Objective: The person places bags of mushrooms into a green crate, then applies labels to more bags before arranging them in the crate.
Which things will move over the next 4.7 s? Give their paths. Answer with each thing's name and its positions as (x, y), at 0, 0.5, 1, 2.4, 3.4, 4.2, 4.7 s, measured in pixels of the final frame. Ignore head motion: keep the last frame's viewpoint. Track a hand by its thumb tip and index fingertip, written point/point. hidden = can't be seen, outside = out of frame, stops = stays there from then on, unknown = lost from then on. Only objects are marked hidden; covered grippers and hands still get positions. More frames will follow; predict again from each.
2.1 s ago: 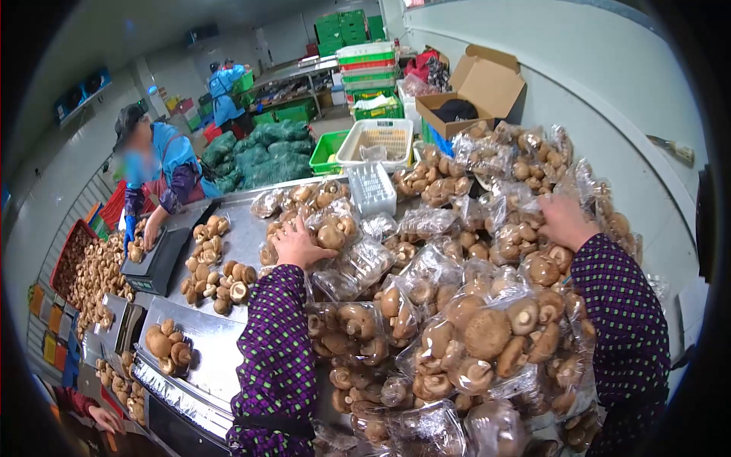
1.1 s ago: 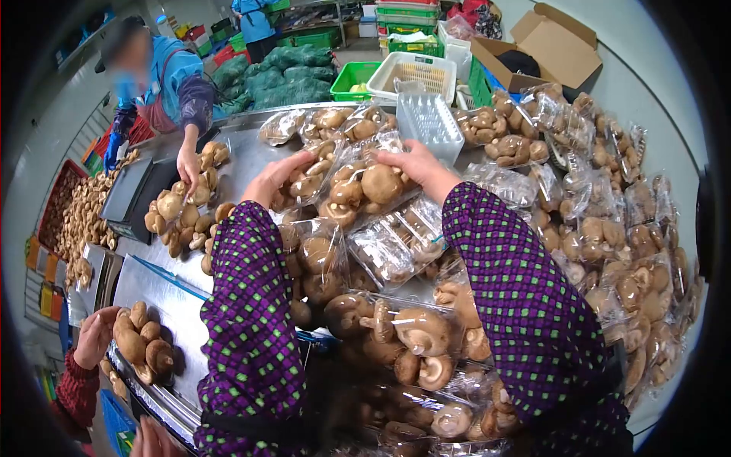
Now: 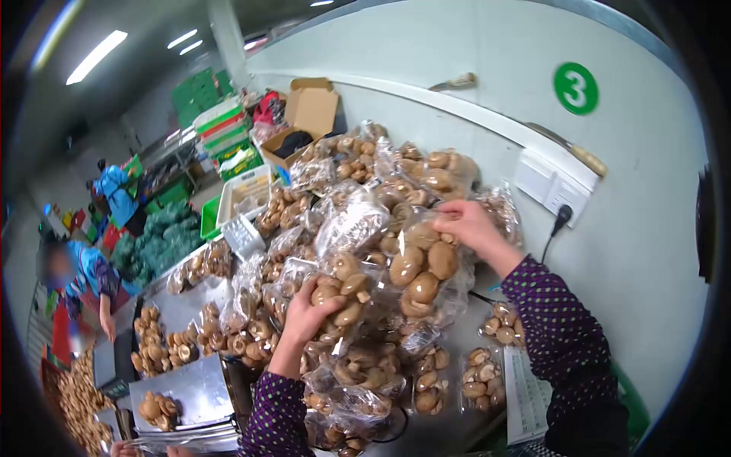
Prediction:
sheet of small stickers: (528, 394) (540, 396) (550, 397) (451, 366) stops
green plastic crate: (628, 406) (628, 406) (628, 406) (579, 443) (570, 446) (571, 434) (571, 434)
left hand: (340, 299)/(316, 275) (363, 310)/(326, 280) (498, 364)/(490, 342) outside outside outside outside
right hand: (430, 222)/(436, 211) (449, 281)/(472, 240) outside/(510, 440) outside outside outside (530, 428)/(533, 424)

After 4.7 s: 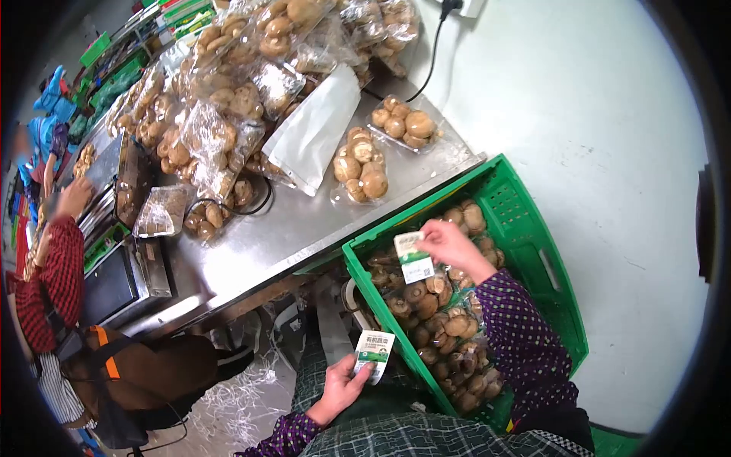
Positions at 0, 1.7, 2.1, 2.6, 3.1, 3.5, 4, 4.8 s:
bag of mushrooms: hidden hidden (300, 334) (200, 298) (212, 48) (192, 26) hidden hidden
strip of product labels: (372, 354) (350, 405) (331, 414) (265, 398) (293, 306) (308, 262) (383, 279) (359, 301)
green and white label: (413, 257) hidden hidden (399, 265) stops
left hand: (374, 366)/(370, 363) (343, 409)/(346, 405) (331, 417)/(333, 416) (258, 412)/(272, 398) (294, 318)/(301, 302) (302, 267)/(311, 261) (380, 280)/(381, 268) (356, 301)/(349, 301)
right hand: (417, 247)/(423, 244) (300, 299)/(299, 294) (297, 355)/(300, 330) (227, 266)/(224, 246) (174, 95)/(184, 69) (268, 163)/(267, 131) (400, 272)/(403, 256) (369, 299)/(372, 291)

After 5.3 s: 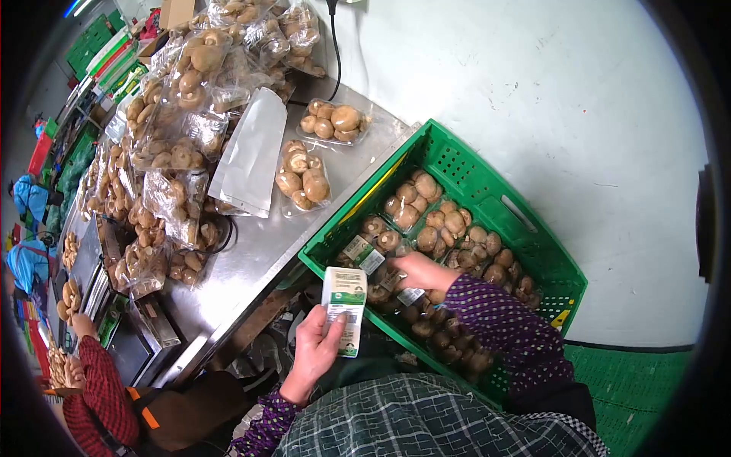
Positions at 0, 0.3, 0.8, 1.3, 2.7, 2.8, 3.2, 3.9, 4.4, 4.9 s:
strip of product labels: (344, 308) (374, 300) (398, 298) (398, 310) (427, 356) (432, 358) (431, 370) (429, 352) (365, 336) (330, 309)
left hand: (342, 315)/(343, 315) (372, 312)/(364, 311) (396, 315)/(378, 317) (388, 333)/(380, 330) (418, 374)/(415, 365) (424, 374)/(420, 366) (426, 381)/(417, 377) (419, 374)/(422, 360) (374, 346)/(368, 338) (339, 314)/(334, 305)
right hand: (398, 284)/(389, 267) (399, 270)/(393, 258) (427, 268)/(425, 266) (439, 288)/(436, 267) (459, 333)/(462, 311) (453, 355)/(448, 339) (453, 358)/(455, 353) (448, 349)/(447, 333) (381, 336)/(372, 321) (346, 310)/(340, 302)

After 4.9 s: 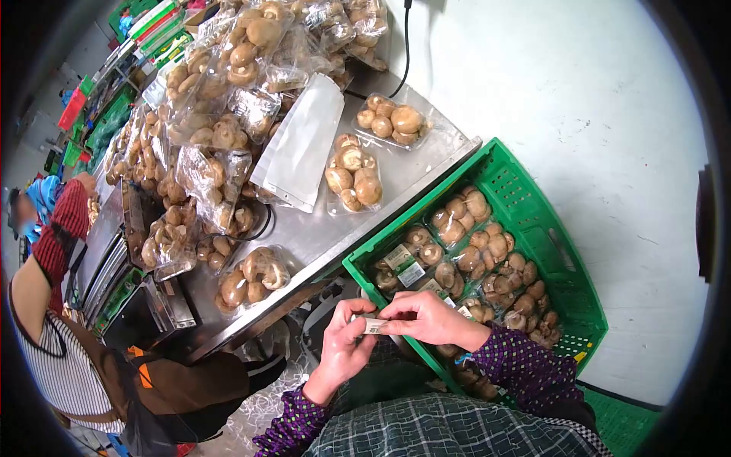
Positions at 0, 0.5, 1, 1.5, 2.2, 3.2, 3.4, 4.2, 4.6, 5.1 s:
strip of product labels: (370, 326) (390, 320) (384, 288) (420, 313) (429, 319) (464, 343) (463, 345) (486, 353) (483, 363) (487, 374)
green and white label: hidden hidden hidden (438, 293) (489, 250) stops
green and white label: hidden hidden hidden hidden (443, 302) (507, 276) (512, 280) stops
green and white label: hidden hidden hidden hidden hidden hidden (463, 330) (529, 313) stops
green and white label: hidden hidden hidden hidden hidden hidden hidden hidden (479, 357) (557, 328)
left hand: (378, 331)/(376, 322) (380, 328)/(371, 333) (373, 304)/(371, 302) (407, 336)/(399, 331) (413, 336)/(409, 330) (444, 356)/(443, 351) (448, 359)/(446, 352) (469, 373)/(471, 367) (481, 367)/(486, 355) (467, 398)/(463, 396)
right hand: (386, 329)/(381, 319) (464, 202)/(467, 194) (423, 254)/(417, 243) (457, 276)/(452, 271) (448, 312)/(441, 292) (505, 293)/(507, 272) (480, 339)/(475, 323) (536, 300)/(542, 287) (487, 367)/(483, 359) (565, 320)/(567, 314)

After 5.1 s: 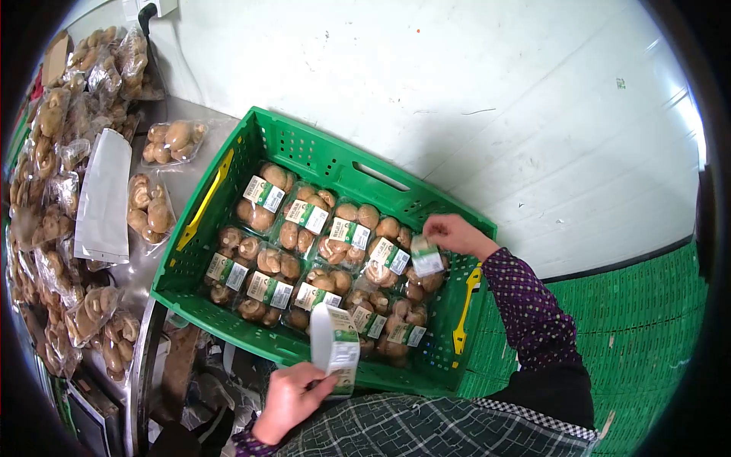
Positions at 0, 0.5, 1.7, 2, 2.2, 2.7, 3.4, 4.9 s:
sheet of small stickers: (103, 198) (103, 198) (103, 198) (103, 198) (102, 201) (101, 188) (67, 188) (224, 355)
strip of product labels: (336, 346) (233, 342) (187, 321) (167, 321) stops
left hand: (333, 379)/(325, 378) (218, 380)/(216, 375) (163, 318)/(168, 324) (92, 260)/(68, 249) (106, 239)/(97, 240) (118, 233)/(99, 235) (41, 275)/(44, 235) (120, 351)/(116, 347)
right hand: (427, 244)/(426, 237) (430, 276)/(427, 256) (153, 332)/(149, 325) (155, 334)/(153, 328) (157, 335)/(156, 328) (175, 284)/(177, 246) (213, 214)/(247, 124) (308, 301)/(315, 293)

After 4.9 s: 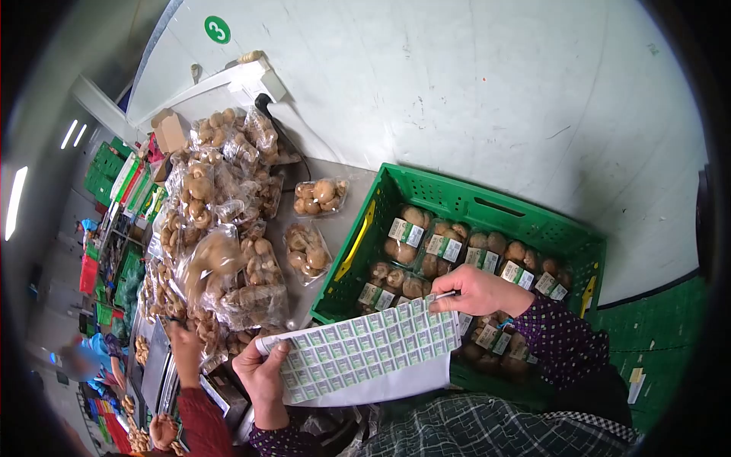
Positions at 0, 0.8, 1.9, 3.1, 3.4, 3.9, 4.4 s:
sheet of small stickers: (365, 352) (367, 370) (360, 372) (403, 362) (400, 365) (399, 367) (395, 370)
left hand: (284, 343)/(281, 341) (311, 350)/(309, 350) (297, 355)/(296, 353) (347, 341)/(342, 340) (345, 336)/(341, 340) (328, 339)/(326, 337) (326, 347)/(325, 347)
right hand: (433, 312)/(439, 307) (403, 336)/(405, 332) (438, 282)/(440, 268) (414, 341)/(405, 320) (399, 332)/(394, 319) (475, 317)/(475, 316) (544, 301)/(549, 295)

